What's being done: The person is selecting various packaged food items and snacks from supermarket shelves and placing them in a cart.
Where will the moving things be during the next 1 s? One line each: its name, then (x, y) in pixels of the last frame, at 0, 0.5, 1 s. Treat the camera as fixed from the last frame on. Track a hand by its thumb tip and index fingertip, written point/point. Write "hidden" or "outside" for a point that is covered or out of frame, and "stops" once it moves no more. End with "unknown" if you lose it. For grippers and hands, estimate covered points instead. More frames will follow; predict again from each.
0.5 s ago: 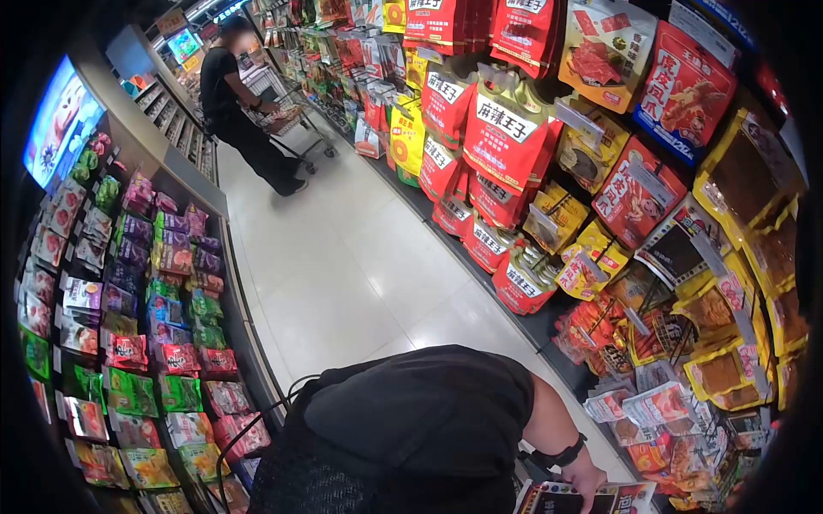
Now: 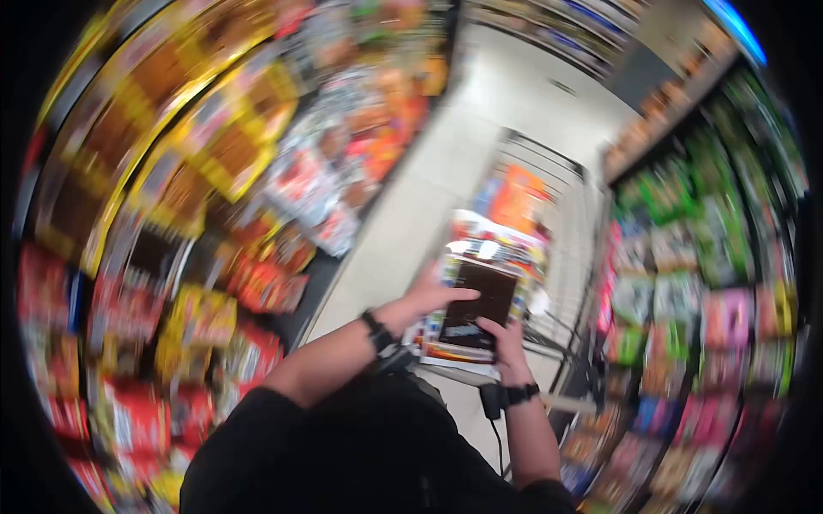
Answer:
flat brown snack packs with colorful white borders: (477, 301) (490, 259) (501, 239)
left hand: (481, 292)/(479, 266) (477, 265)/(480, 248) (487, 237)/(491, 229)
right hand: (486, 319)/(494, 301) (492, 282)/(517, 273) (507, 253)/(522, 261)

